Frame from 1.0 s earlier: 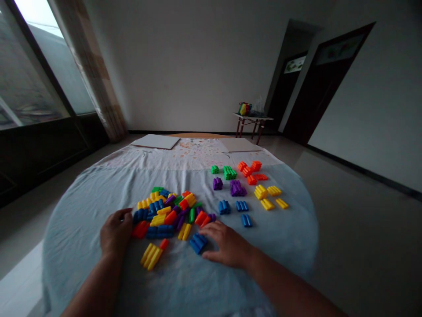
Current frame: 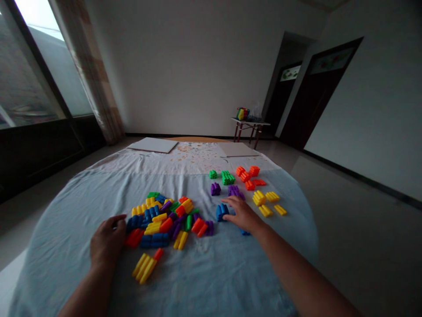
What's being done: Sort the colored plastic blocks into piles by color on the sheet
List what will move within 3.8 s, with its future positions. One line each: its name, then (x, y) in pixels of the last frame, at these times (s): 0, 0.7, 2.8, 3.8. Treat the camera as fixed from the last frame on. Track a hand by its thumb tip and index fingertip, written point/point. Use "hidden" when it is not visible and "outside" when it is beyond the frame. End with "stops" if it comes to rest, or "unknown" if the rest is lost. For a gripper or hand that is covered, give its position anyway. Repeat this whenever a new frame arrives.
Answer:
short orange block: (199, 228) (192, 245) hidden (250, 183)
purple ridged block: (209, 228) (209, 228) (209, 228) (213, 250)
right hand: (225, 216)/(220, 202) (192, 256)/(186, 236) (239, 188)/(233, 183) (210, 276)/(206, 249)

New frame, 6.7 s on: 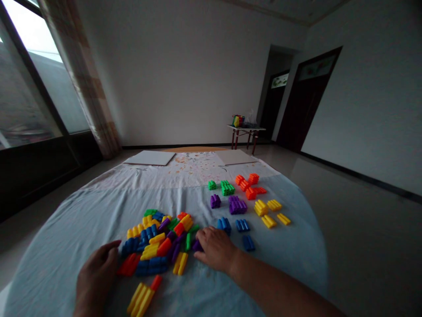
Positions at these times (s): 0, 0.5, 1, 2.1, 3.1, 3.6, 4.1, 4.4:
short purple block: (197, 246) (205, 234) (215, 197) stops
purple ridged block: hidden hidden hidden (176, 255) (198, 269) (240, 202) (237, 203) (242, 204)
right hand: (195, 254)/(199, 241) (207, 243)/(198, 230) (219, 198)/(211, 191) (183, 261)/(174, 252) (206, 281)/(202, 269) (239, 205)/(239, 202) (233, 206)/(233, 204) (203, 252)/(199, 248)

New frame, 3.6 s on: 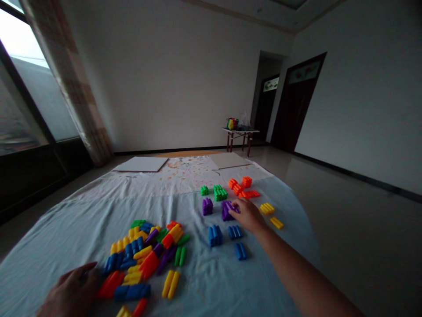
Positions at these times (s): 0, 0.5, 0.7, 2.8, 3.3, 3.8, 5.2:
yellow two-tube block: (171, 284) (171, 284) (171, 284) (284, 218) (282, 219) stops
yellow three-tube block: (124, 313) (124, 313) (124, 313) (124, 313) (124, 313) (124, 313) (180, 286)
right hand: (231, 211)/(231, 208) (224, 213)/(224, 211) (192, 266)/(187, 262) (287, 221)/(284, 217) (283, 218)/(282, 217) (221, 252)/(217, 249) (180, 310)/(179, 283)

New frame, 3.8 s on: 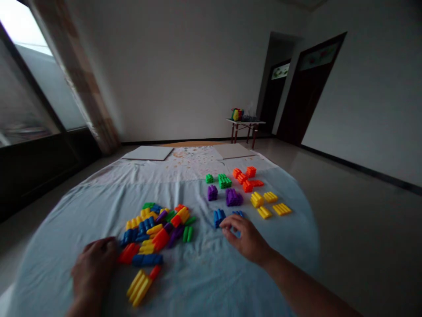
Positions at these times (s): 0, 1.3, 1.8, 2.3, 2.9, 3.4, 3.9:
yellow three-tube block: (139, 288) (185, 260) (192, 236) (194, 253) stops
right hand: (224, 231)/(220, 229) (187, 277)/(186, 256) (190, 248)/(188, 229) (194, 273)/(191, 244) (198, 270)/(194, 246) (196, 242)/(192, 224) (189, 220)/(188, 214)

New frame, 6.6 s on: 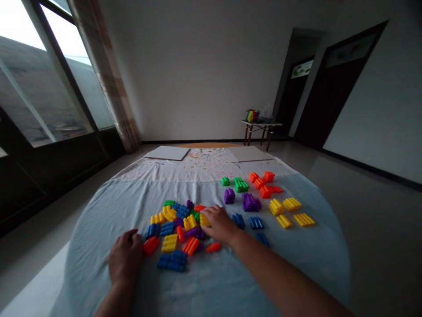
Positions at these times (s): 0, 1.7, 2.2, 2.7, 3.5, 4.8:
yellow ridged block: (205, 219) (295, 197) stops
short yellow block: (190, 222) (190, 222) (190, 222) (190, 222) (188, 224) (238, 219)
right hand: (203, 228)/(199, 214) (304, 202)/(290, 189) (300, 203)/(286, 191) (279, 199)/(269, 189) (192, 227)/(187, 217) (236, 229)/(236, 209)

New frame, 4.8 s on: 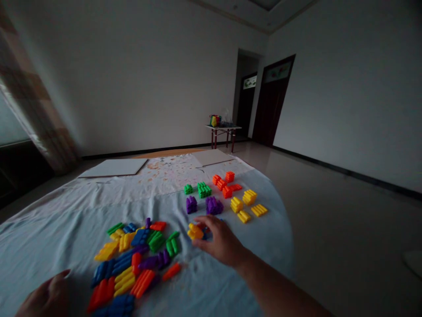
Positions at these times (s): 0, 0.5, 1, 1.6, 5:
short yellow block: (195, 232) (247, 209) (246, 212) (245, 216) (245, 216)
orange three-tube block: (143, 283) (143, 283) (143, 283) (143, 285) (227, 171)
right hand: (194, 244)/(193, 221) (244, 214)/(245, 207) (227, 218)/(225, 210) (150, 291)/(143, 287) (220, 171)/(221, 166)

